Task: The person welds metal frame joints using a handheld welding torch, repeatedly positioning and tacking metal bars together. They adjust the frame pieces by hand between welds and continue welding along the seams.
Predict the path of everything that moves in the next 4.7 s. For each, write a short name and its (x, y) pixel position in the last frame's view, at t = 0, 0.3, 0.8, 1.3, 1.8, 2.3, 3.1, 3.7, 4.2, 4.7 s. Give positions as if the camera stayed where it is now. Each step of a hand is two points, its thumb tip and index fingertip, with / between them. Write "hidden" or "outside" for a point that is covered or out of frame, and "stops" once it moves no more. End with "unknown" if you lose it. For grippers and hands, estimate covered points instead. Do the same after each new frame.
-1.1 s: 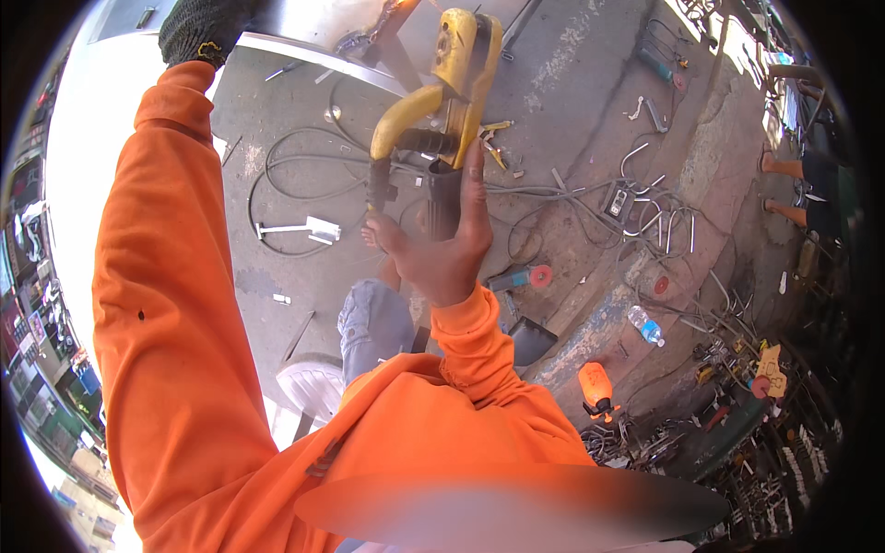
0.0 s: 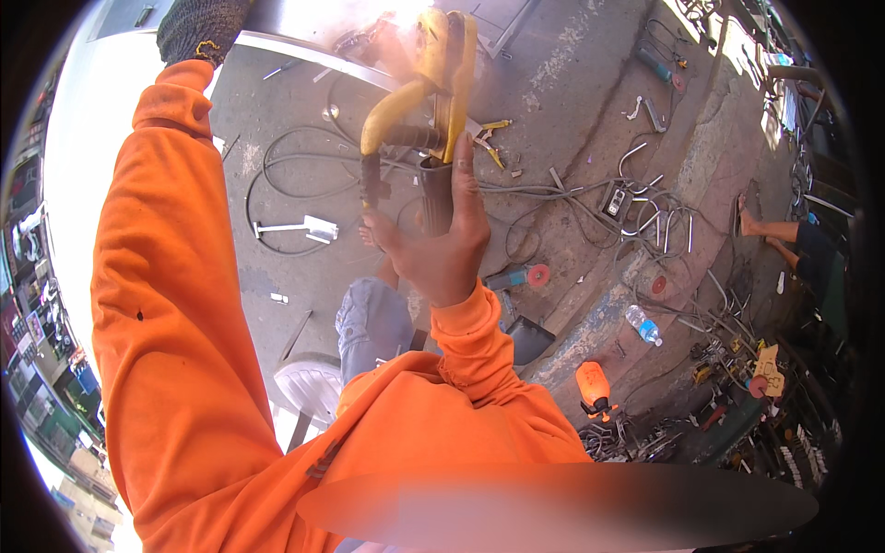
yellow welding electrode holder: (440, 108) (457, 110) (443, 131) (421, 156) (398, 151) (380, 161) (376, 151) (384, 142) (384, 141) (396, 150)
right hand: (376, 216)/(468, 133) (374, 224)/(478, 140) (368, 239)/(464, 161) (332, 237)/(435, 187) (297, 227)/(407, 183) (294, 245)/(391, 182) (290, 241)/(395, 176) (292, 238)/(398, 172) (299, 230)/(400, 170) (300, 236)/(409, 179)

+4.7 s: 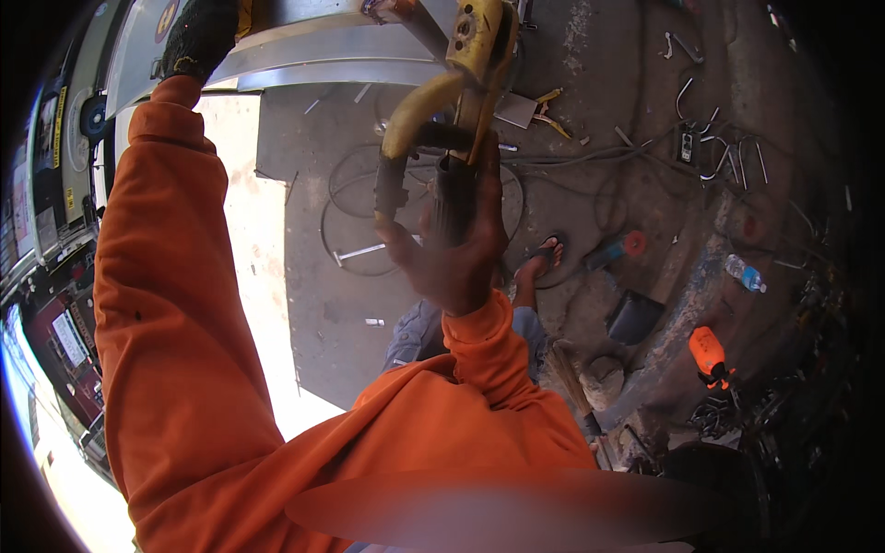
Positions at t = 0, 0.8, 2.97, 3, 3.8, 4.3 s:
yellow welding electrode holder: (463, 102) (484, 107) (476, 146) (478, 98) stops
left hand: (223, 3)/outside outside outside stops
right hand: (381, 223)/(488, 129) (397, 231)/(516, 138) (405, 222)/(509, 122) stops

